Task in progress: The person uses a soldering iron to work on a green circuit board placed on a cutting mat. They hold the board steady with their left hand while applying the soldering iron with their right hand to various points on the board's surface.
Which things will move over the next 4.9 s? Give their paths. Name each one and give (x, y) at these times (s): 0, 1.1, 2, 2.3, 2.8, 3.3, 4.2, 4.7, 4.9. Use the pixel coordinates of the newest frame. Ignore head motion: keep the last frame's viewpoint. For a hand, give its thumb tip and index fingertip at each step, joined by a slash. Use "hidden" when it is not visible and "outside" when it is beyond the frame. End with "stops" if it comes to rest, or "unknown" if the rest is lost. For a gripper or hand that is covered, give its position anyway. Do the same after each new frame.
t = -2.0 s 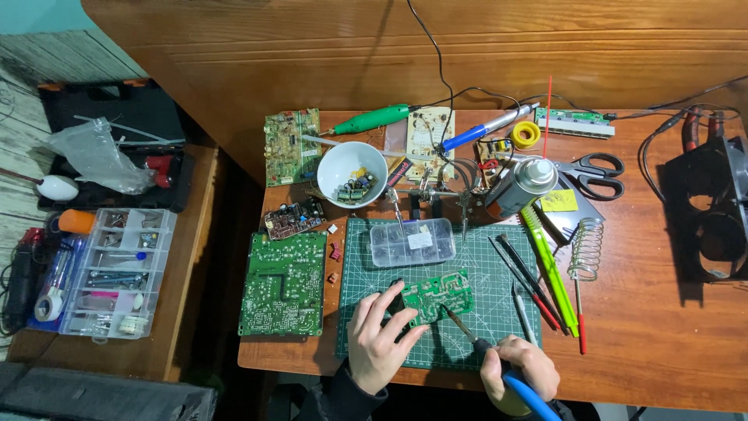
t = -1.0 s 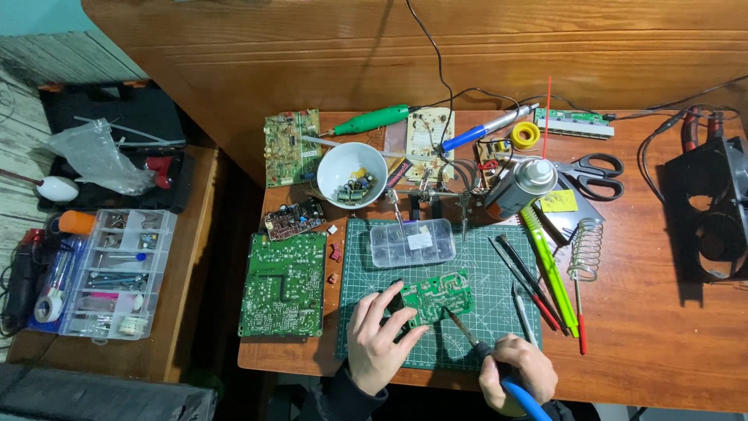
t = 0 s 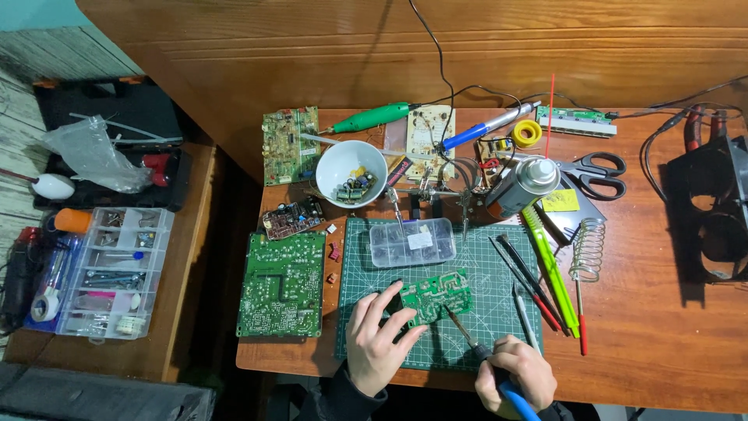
right hand: (485, 356)/(489, 365) (496, 354)/(498, 361) (497, 348)/(499, 356) (494, 348)/(495, 357) (499, 344)/(501, 355) (500, 341)/(503, 354) (493, 351)/(496, 360) stops

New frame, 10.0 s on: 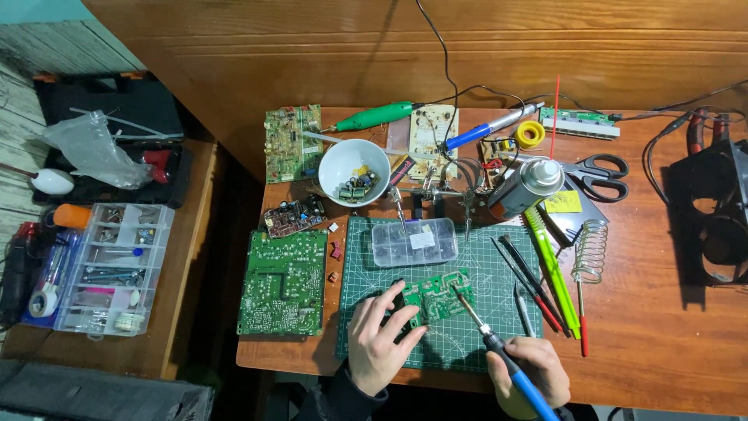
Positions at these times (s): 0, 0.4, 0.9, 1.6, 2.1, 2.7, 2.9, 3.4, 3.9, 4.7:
blue-handled soldering iron with dark collar: (494, 345) (486, 346) (482, 353) (480, 353) (480, 353) (479, 352) (478, 353) (480, 352) (487, 350) (490, 348)
right hand: (490, 348)/(509, 349) (487, 348)/(497, 353) (484, 353)/(490, 368) (480, 352)/(487, 365) (480, 353)/(487, 363) (478, 351)/(484, 361) (477, 353)/(482, 364) (479, 352)/(485, 362) (489, 349)/(495, 360) (495, 345)/(498, 356)

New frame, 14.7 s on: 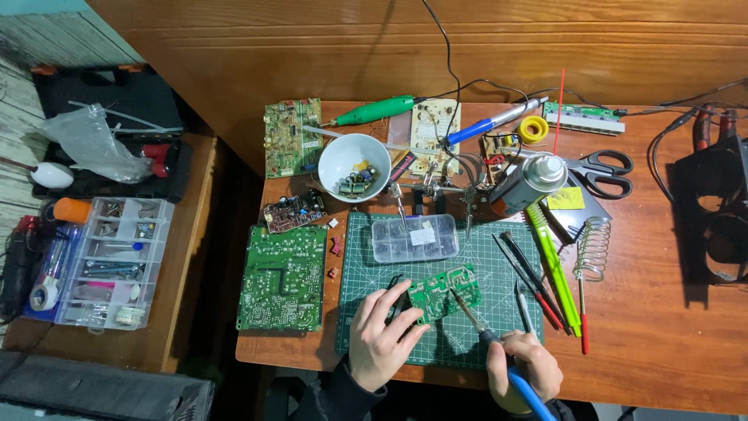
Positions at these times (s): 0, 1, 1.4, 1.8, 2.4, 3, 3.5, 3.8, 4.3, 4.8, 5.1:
right hand: (496, 341)/(500, 350) (491, 349)/(494, 365) (485, 346)/(491, 363) (494, 351)/(496, 364) (500, 350)/(501, 364) (497, 347)/(498, 356) (494, 350)/(496, 365) stops

